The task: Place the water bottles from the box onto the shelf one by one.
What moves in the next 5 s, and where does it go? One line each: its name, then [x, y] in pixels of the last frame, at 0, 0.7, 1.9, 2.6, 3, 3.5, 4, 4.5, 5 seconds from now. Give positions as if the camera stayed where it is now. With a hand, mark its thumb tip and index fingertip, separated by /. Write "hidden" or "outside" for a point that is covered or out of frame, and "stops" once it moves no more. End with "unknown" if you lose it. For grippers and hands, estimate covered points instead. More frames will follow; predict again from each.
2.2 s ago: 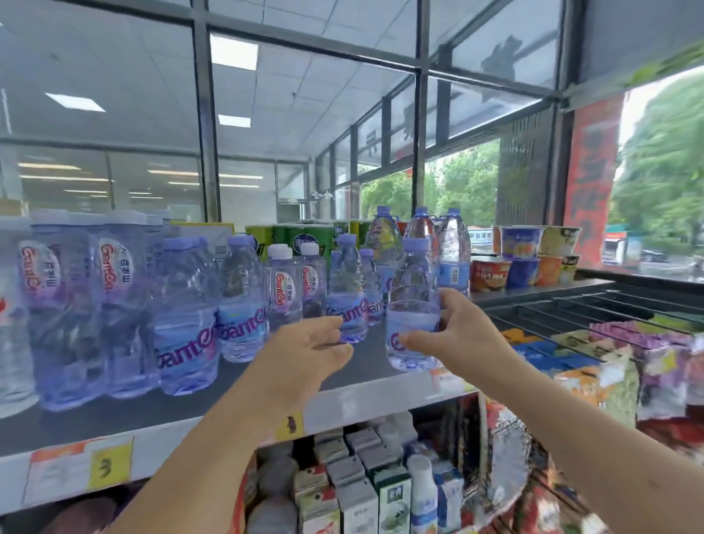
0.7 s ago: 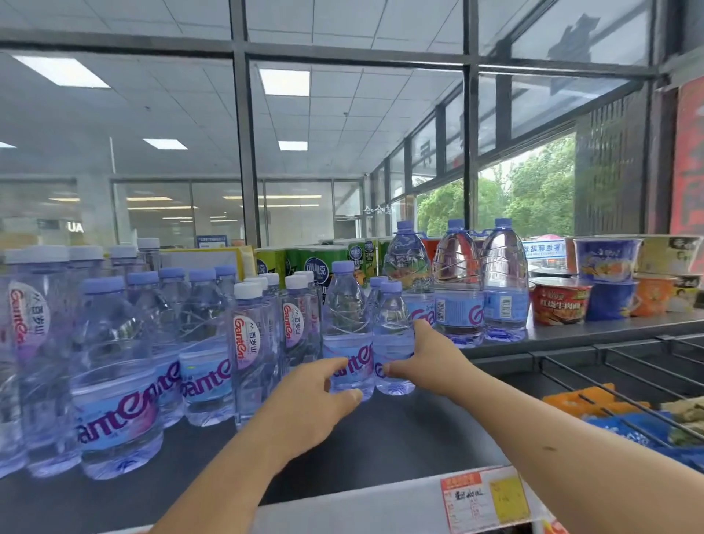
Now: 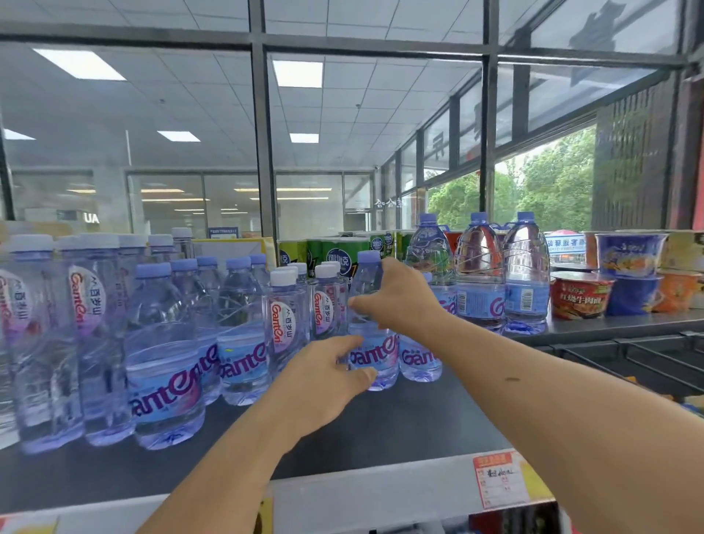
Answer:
medium Ganten water bottle with blue label: [372, 324] [246, 368] [227, 343] stops
left hand: [372, 367]/[363, 331] [205, 421]/[226, 390] [197, 404]/[206, 361] outside outside outside outside outside unknown
right hand: [353, 301]/[375, 287] [198, 335]/[234, 310] [214, 398]/[254, 384] outside unknown

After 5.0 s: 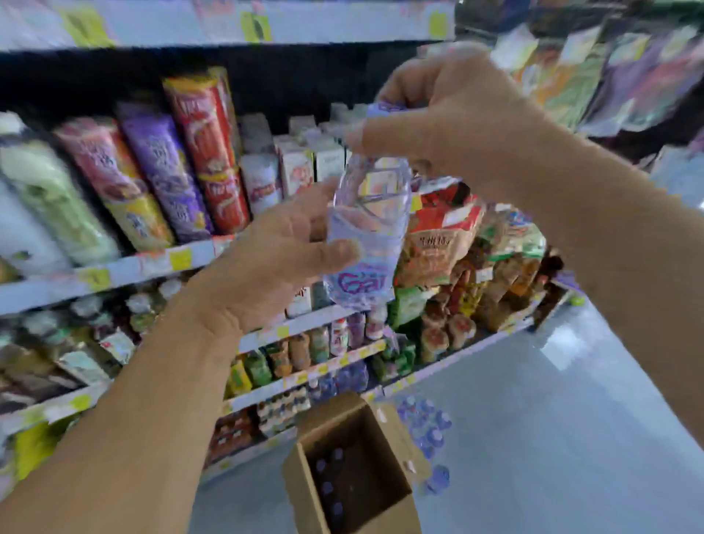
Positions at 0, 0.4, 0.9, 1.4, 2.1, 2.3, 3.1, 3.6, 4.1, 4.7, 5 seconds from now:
small purple-capped Ganten water bottle: [368, 215] outside outside outside outside outside outside stops
small purple-capped Ganten water bottle: [338, 511] [338, 511] [338, 511] [338, 511] [338, 511] [338, 511] [338, 511] [338, 511] [338, 511] [335, 500] [333, 494]
left hand: [373, 269]/[364, 203] outside outside outside outside outside outside [365, 267]/[350, 249] [320, 433]/[317, 420] [315, 450]/[314, 442] [318, 447]/[318, 438]
right hand: [344, 129]/[389, 142] outside outside outside outside outside outside [380, 268]/[382, 252] [346, 471]/[345, 462] [337, 507]/[333, 505] [336, 492]/[335, 483]

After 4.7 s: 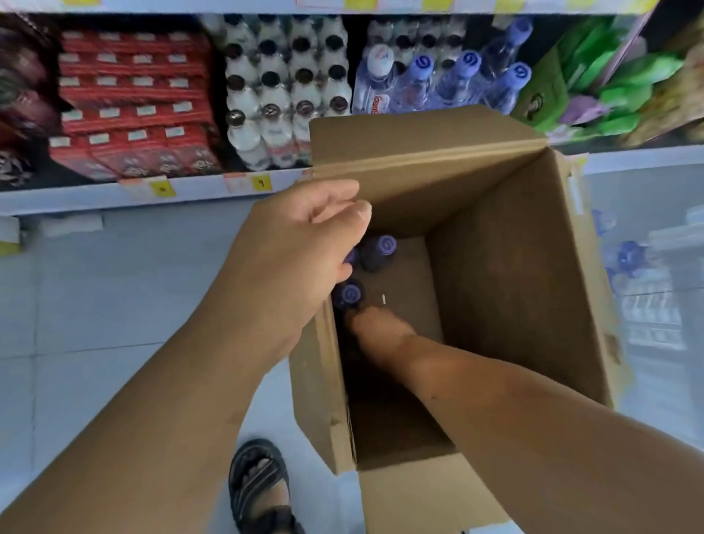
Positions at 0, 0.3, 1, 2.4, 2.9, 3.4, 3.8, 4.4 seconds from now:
left hand: [361, 205]/[362, 181] [394, 183]/[401, 149] unknown
right hand: [364, 328]/[354, 319] [392, 336]/[390, 309] unknown

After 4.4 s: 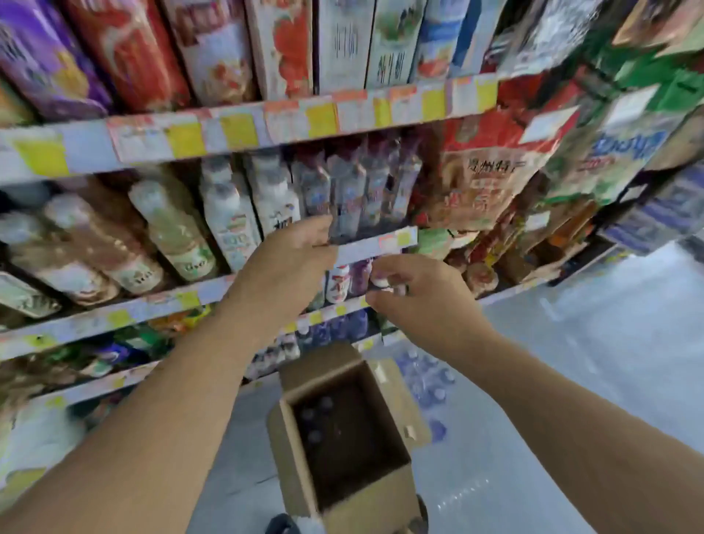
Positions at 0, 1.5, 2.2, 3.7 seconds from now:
small purple-capped Ganten water bottle: [313, 438] [331, 389] hidden hidden
left hand: [335, 240]/[331, 208] [316, 364]/[326, 348] unknown
right hand: [370, 289]/[370, 263] [337, 384]/[342, 381] unknown

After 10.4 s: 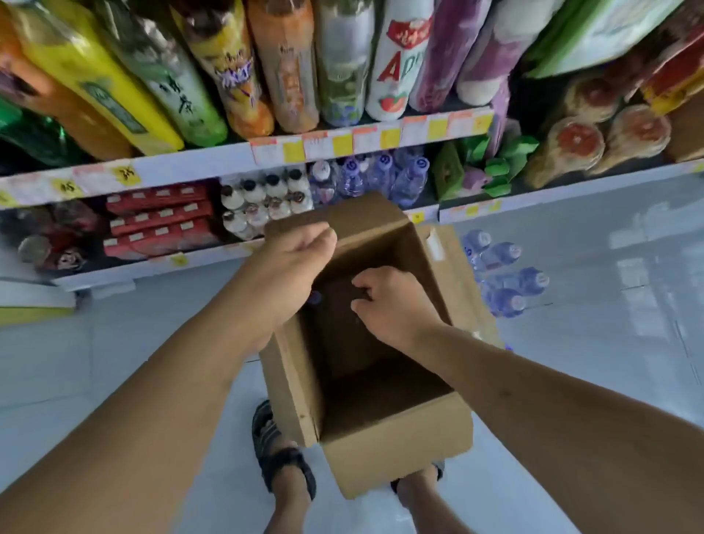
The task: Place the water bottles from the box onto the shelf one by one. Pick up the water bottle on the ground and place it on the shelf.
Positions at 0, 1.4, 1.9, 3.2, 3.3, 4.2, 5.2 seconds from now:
open brown cardboard box: [374, 341] [374, 341] [374, 341] hidden hidden hidden [411, 349]

